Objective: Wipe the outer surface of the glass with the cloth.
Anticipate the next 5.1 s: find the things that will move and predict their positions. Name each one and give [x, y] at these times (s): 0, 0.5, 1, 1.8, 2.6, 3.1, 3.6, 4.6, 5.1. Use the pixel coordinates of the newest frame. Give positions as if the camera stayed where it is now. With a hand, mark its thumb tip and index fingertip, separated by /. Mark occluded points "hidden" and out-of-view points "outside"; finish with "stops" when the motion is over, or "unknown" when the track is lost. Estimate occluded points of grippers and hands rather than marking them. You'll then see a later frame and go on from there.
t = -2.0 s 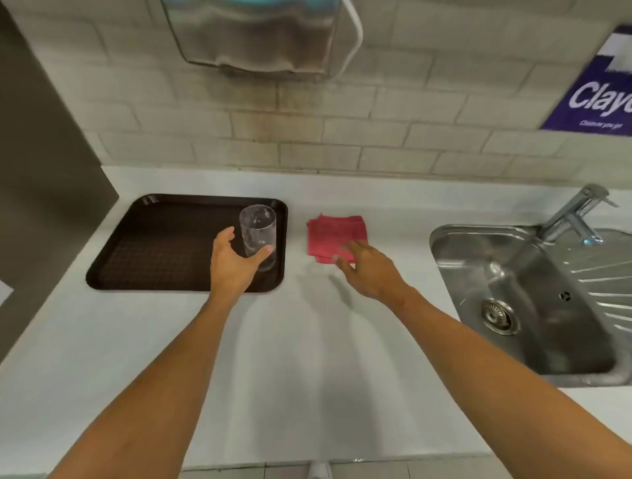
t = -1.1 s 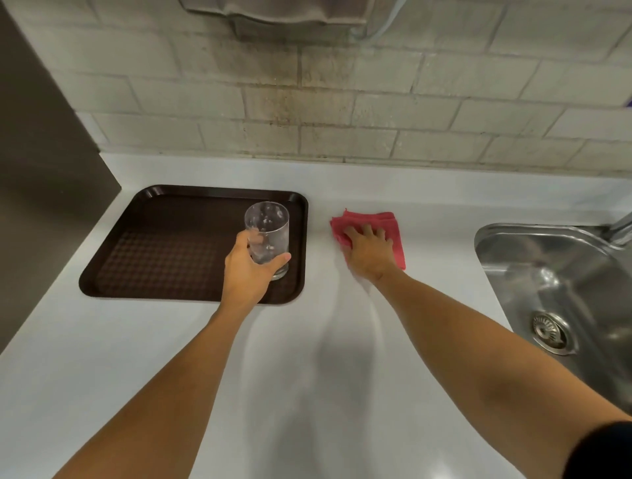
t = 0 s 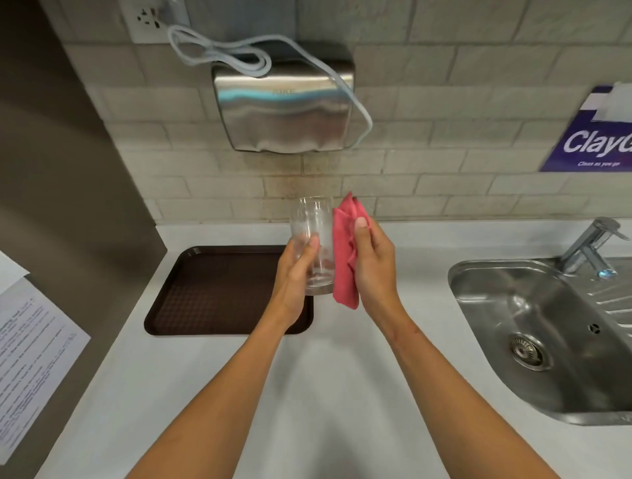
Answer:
clear drinking glass: [313, 245] [308, 239] [306, 237] [311, 226] [304, 222] [308, 227] [304, 229] [308, 224] [311, 228]
pink cloth: [347, 251] [329, 225] [328, 226] [341, 216] [332, 212] [327, 201] [325, 209] [338, 220] [338, 218]
left hand: [319, 235]/[324, 235] [296, 228]/[312, 232] [297, 224]/[316, 226] [294, 216]/[315, 214] [285, 205]/[311, 202] [279, 211]/[313, 210] [276, 214]/[318, 212] [279, 206]/[314, 208] [288, 200]/[313, 205]
right hand: [357, 219]/[344, 208] [321, 220]/[321, 200] [319, 225]/[318, 204] [336, 195]/[331, 180] [327, 199]/[328, 178] [323, 195]/[321, 176] [321, 205]/[317, 183] [340, 190]/[331, 178] [336, 200]/[333, 181]

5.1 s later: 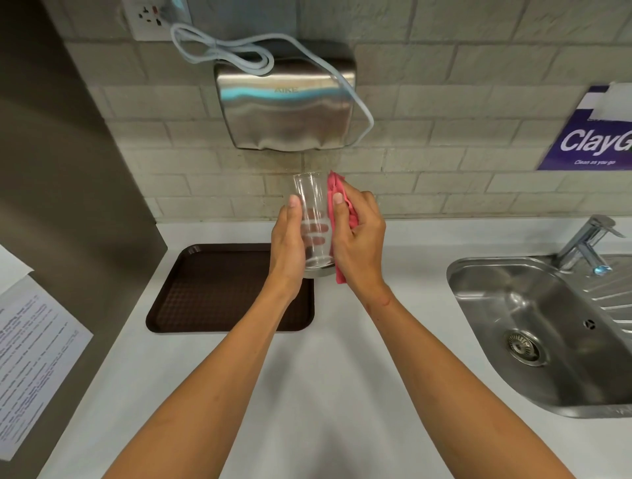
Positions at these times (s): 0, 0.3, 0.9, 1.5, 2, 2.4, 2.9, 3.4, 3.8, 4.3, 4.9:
clear drinking glass: [314, 225] [308, 226] [304, 226] [303, 224] [305, 222] [309, 219] [311, 217] [305, 215] [307, 214] stops
pink cloth: [341, 215] [322, 218] [320, 218] [318, 220] [334, 226] [335, 210] [336, 206] [328, 215] [328, 203] [333, 187] [318, 200]
left hand: [291, 198]/[315, 202] [285, 200]/[318, 202] [274, 199]/[316, 196] [273, 200]/[314, 200] [304, 199]/[309, 205] [289, 199]/[310, 202] [308, 194]/[312, 193] [302, 192]/[301, 200] [284, 190]/[318, 193] [285, 193]/[324, 193] [287, 192]/[324, 193]
right hand: [339, 198]/[335, 178] [322, 216]/[318, 194] [320, 217]/[315, 193] [318, 218]/[313, 193] [335, 205]/[328, 187] [334, 193]/[329, 172] [336, 187]/[330, 169] [328, 204]/[324, 181] [329, 193]/[323, 170] [338, 171]/[332, 152] [318, 200]/[309, 183]

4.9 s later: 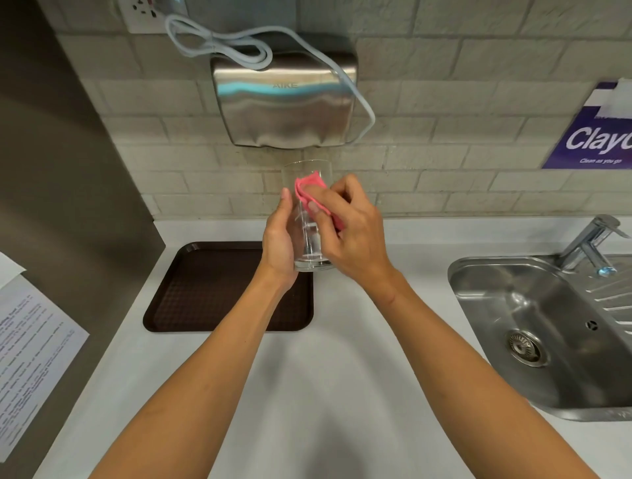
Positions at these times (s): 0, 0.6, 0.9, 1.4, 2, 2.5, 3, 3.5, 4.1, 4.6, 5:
clear drinking glass: [309, 215] [303, 212] [310, 213] [305, 218] [314, 219] [316, 226] [319, 224] [309, 220] [311, 214] [312, 215] [298, 208]
pink cloth: [317, 200] [306, 237] [325, 196] [330, 219] [343, 203] [318, 204] [332, 198] [326, 210] [340, 213] [341, 201] [316, 231]
left hand: [285, 191]/[323, 192] [277, 189]/[316, 196] [282, 190]/[322, 191] [287, 193]/[304, 198] [328, 216]/[312, 195] [334, 223]/[310, 192] [336, 222]/[318, 195] [307, 202]/[303, 202] [293, 194]/[299, 200] [293, 188]/[311, 189] [282, 183]/[302, 194]
right hand: [317, 200]/[308, 183] [314, 245]/[299, 234] [326, 187]/[317, 170] [330, 202]/[323, 181] [347, 175]/[339, 158] [318, 204]/[309, 189] [329, 187]/[321, 170] [327, 200]/[321, 179] [341, 188]/[336, 170] [342, 171]/[337, 154] [317, 233]/[308, 214]

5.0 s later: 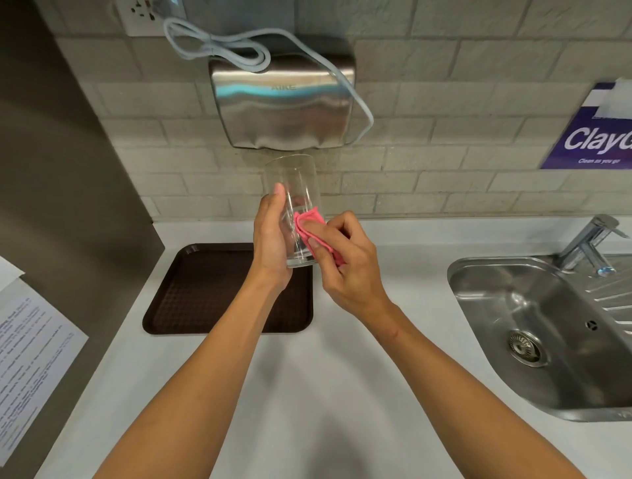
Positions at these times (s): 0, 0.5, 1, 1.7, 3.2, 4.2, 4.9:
clear drinking glass: [296, 210] [298, 201] [308, 204] [313, 207] [317, 206] [303, 202] [315, 210]
pink cloth: [315, 233] [305, 230] [339, 199] [342, 202] [343, 230] [341, 230] [345, 205]
left hand: [280, 185]/[301, 196] [284, 174]/[304, 187] [284, 180]/[318, 182] [310, 185]/[305, 186] [296, 186]/[305, 186] [289, 181]/[309, 182] [301, 188]/[326, 181]
right hand: [316, 235]/[306, 216] [309, 234]/[296, 218] [343, 168]/[335, 153] [350, 170]/[339, 156] [349, 190]/[331, 198] [341, 192]/[326, 199] [347, 169]/[340, 156]

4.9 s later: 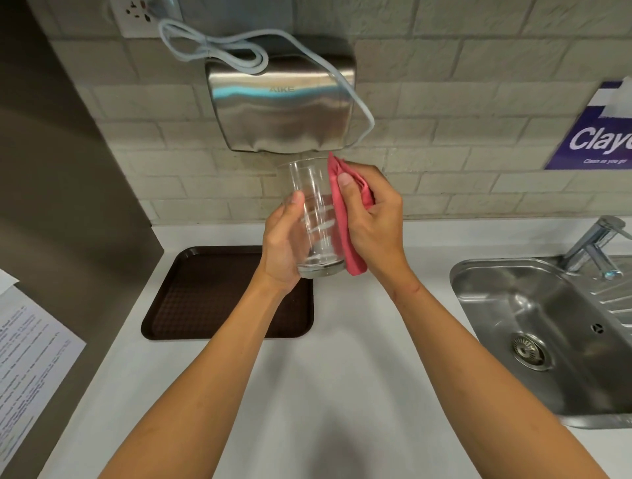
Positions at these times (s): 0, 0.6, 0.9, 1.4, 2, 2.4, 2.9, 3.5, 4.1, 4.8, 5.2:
clear drinking glass: [315, 216] [312, 220] [310, 216] [296, 210] [305, 197] [293, 200] [297, 200] [305, 202] [309, 209] [304, 207] [312, 211]
pink cloth: [346, 211] [331, 195] [334, 198] [331, 233] [341, 208] [335, 238] [334, 224] [340, 206] [337, 201] [317, 218] [321, 192]
left hand: [300, 194]/[326, 186] [306, 194]/[317, 189] [295, 196]/[311, 191] [297, 187]/[308, 187] [294, 180]/[304, 180] [278, 179]/[307, 180] [279, 174]/[310, 177] [294, 167]/[317, 172] [276, 177]/[319, 189] [278, 172]/[321, 189] [285, 173]/[318, 176]
right hand: [347, 174]/[340, 161] [327, 168]/[324, 150] [336, 166]/[331, 148] [330, 203]/[322, 186] [344, 175]/[334, 160] [331, 198]/[316, 192] [333, 179]/[318, 172] [345, 167]/[333, 153] [341, 162]/[329, 144] [311, 203]/[297, 189] [314, 175]/[306, 162]

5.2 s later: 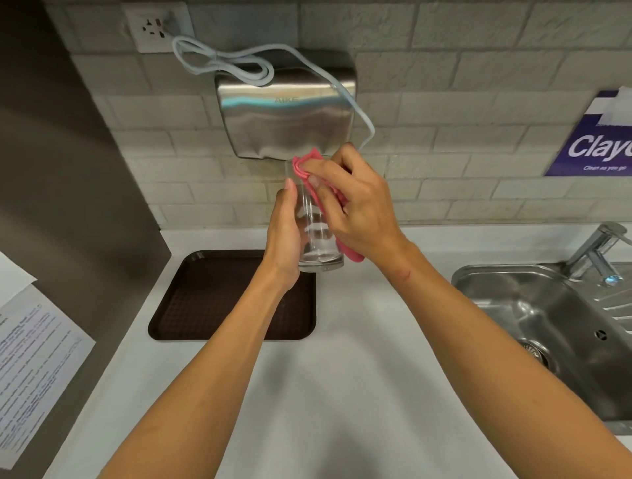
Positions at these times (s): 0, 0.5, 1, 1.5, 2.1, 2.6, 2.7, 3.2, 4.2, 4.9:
clear drinking glass: [314, 214] [315, 216] [313, 216] [314, 215] [302, 205] [308, 206] [307, 203] [308, 203] [296, 195] [310, 204]
pink cloth: [322, 196] [329, 200] [338, 200] [331, 203] [334, 208] [339, 209] [337, 202] [342, 208] [335, 247] [348, 231]
left hand: [288, 178]/[320, 182] [288, 179]/[330, 182] [283, 180]/[324, 189] [310, 179]/[325, 183] [278, 171]/[311, 175] [291, 177]/[315, 181] [313, 178]/[318, 181] [301, 180]/[308, 182] [300, 168]/[307, 171] [306, 184]/[323, 181]
right hand: [316, 180]/[308, 167] [324, 174]/[320, 156] [338, 165]/[332, 150] [328, 172]/[323, 155] [337, 172]/[331, 155] [339, 171]/[334, 155] [339, 164]/[333, 150] [344, 168]/[337, 155] [329, 201]/[314, 200] [341, 183]/[332, 187]

